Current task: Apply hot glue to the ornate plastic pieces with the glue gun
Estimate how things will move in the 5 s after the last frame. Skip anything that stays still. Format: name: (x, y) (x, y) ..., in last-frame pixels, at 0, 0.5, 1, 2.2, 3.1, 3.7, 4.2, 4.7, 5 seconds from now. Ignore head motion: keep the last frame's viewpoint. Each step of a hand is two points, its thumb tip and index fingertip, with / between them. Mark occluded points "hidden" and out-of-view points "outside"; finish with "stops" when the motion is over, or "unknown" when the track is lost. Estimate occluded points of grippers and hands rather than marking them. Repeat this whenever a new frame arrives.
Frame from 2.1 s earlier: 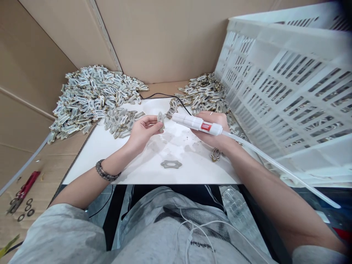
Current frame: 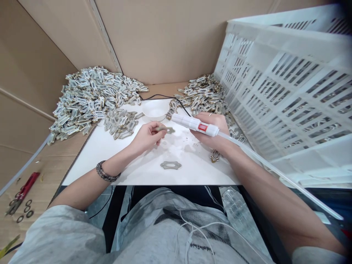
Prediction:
ornate hexagonal plastic piece: (166, 130) (164, 125) (165, 126) (165, 124) (148, 114) hidden hidden hidden hidden
ornate hexagonal plastic piece: (171, 165) (171, 165) (171, 165) (171, 165) (171, 165) (171, 165) (171, 165) (171, 158) (172, 153)
left hand: (171, 132)/(166, 132) (167, 127)/(165, 127) (170, 127)/(167, 125) (170, 128)/(166, 124) (150, 116)/(149, 116) (114, 106)/(116, 111) (165, 137)/(166, 132) (177, 164)/(182, 155) (176, 159)/(176, 149)

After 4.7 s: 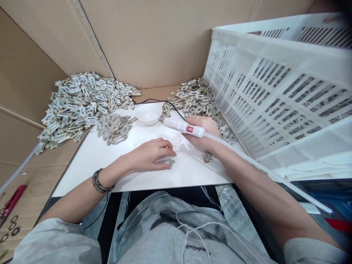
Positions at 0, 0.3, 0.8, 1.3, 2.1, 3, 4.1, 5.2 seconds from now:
ornate hexagonal plastic piece: (166, 161) (166, 156) (163, 147) (155, 129) (157, 130) (162, 134) (159, 130) (159, 131)
left hand: (172, 167)/(176, 158) (171, 162)/(171, 152) (168, 150)/(163, 148) (161, 130)/(157, 127) (163, 133)/(157, 129) (167, 139)/(163, 139) (162, 131)/(159, 135) (162, 129)/(157, 135)

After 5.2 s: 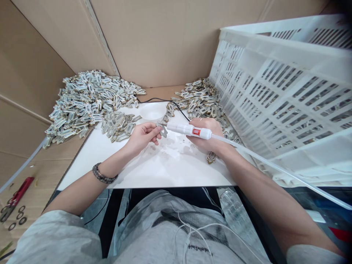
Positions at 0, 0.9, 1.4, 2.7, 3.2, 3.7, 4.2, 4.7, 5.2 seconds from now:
white hot glue gun: (189, 130) (188, 130) (188, 130) (190, 109) outside hidden hidden outside outside
heap of ornate gold plastic pieces: (202, 108) (202, 108) (202, 108) (202, 108) (202, 108) (203, 108) (204, 110) (206, 120) (208, 136)
right hand: (188, 134)/(195, 136) (188, 134)/(192, 136) (189, 134)/(195, 135) (199, 114)/(199, 116) (249, 19)/(249, 30) outside outside outside outside

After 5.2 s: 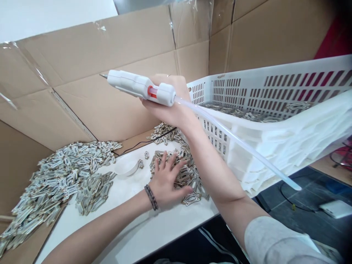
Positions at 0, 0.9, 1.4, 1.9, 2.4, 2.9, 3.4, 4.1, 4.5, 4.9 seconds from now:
white hot glue gun: (140, 87) (138, 91) (139, 92) (136, 97) (136, 99) (138, 109) (158, 146) (163, 151) (164, 151) (163, 154)
heap of ornate gold plastic pieces: (177, 172) (170, 167) (171, 165) (172, 168) stops
ornate hexagonal plastic piece: hidden hidden hidden hidden hidden (150, 191) (151, 204) (146, 210) stops
ornate hexagonal plastic piece: hidden hidden hidden hidden hidden (143, 169) (143, 169) (146, 170) (149, 190) (149, 198)
left hand: (192, 187)/(185, 161) (197, 173)/(198, 168) (185, 168)/(185, 163) unknown
right hand: (145, 97)/(145, 99) (144, 100)/(144, 102) (145, 101)/(146, 104) (144, 104)/(148, 106) (144, 107)/(146, 108) (139, 116)/(145, 116) (154, 150)/(164, 152) (161, 156)/(166, 157) (162, 156)/(167, 158) (162, 159)/(168, 160)

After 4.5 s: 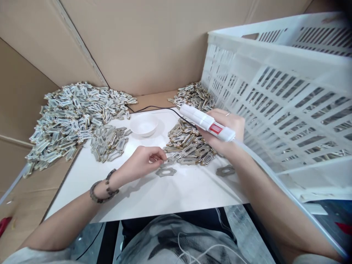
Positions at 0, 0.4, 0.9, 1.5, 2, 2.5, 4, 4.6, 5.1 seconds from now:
white hot glue gun: (206, 122) (201, 125) (201, 127) (198, 129) (198, 127) (194, 132) stops
ornate hexagonal plastic piece: (169, 158) (167, 164) (163, 166) (165, 169) stops
left hand: (159, 162)/(166, 163) (159, 163)/(165, 165) (159, 164)/(157, 161) (163, 168)/(161, 167) (145, 159)/(145, 149) (146, 154)/(146, 154) (164, 172)/(162, 174) (148, 151)/(147, 151) (166, 173)/(168, 168)
right hand: (201, 126)/(208, 131) (196, 130)/(206, 134) (188, 132)/(201, 138) (184, 132)/(194, 136) (185, 132)/(197, 139) (182, 137)/(198, 140) (187, 137)/(201, 139) stops

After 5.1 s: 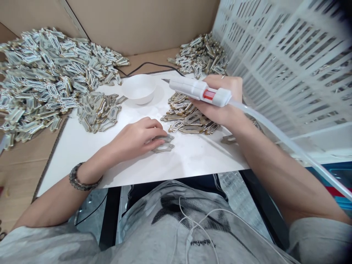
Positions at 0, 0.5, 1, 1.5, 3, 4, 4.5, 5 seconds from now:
white hot glue gun: (198, 90) (202, 87) (203, 86) (205, 85) hidden (193, 112) hidden hidden
ornate hexagonal plastic piece: (164, 138) (163, 138) (160, 135) (155, 127) (152, 118) (152, 118) (152, 118) (155, 122)
left hand: (165, 141)/(167, 137) (164, 141)/(165, 137) (161, 140)/(160, 133) (156, 129)/(157, 125) (158, 124)/(150, 121) (158, 121)/(154, 119) (158, 121)/(155, 119) (159, 125)/(157, 121)
right hand: (189, 99)/(209, 99) (190, 97)/(210, 98) (188, 94)/(201, 99) (190, 94)/(201, 98) unknown

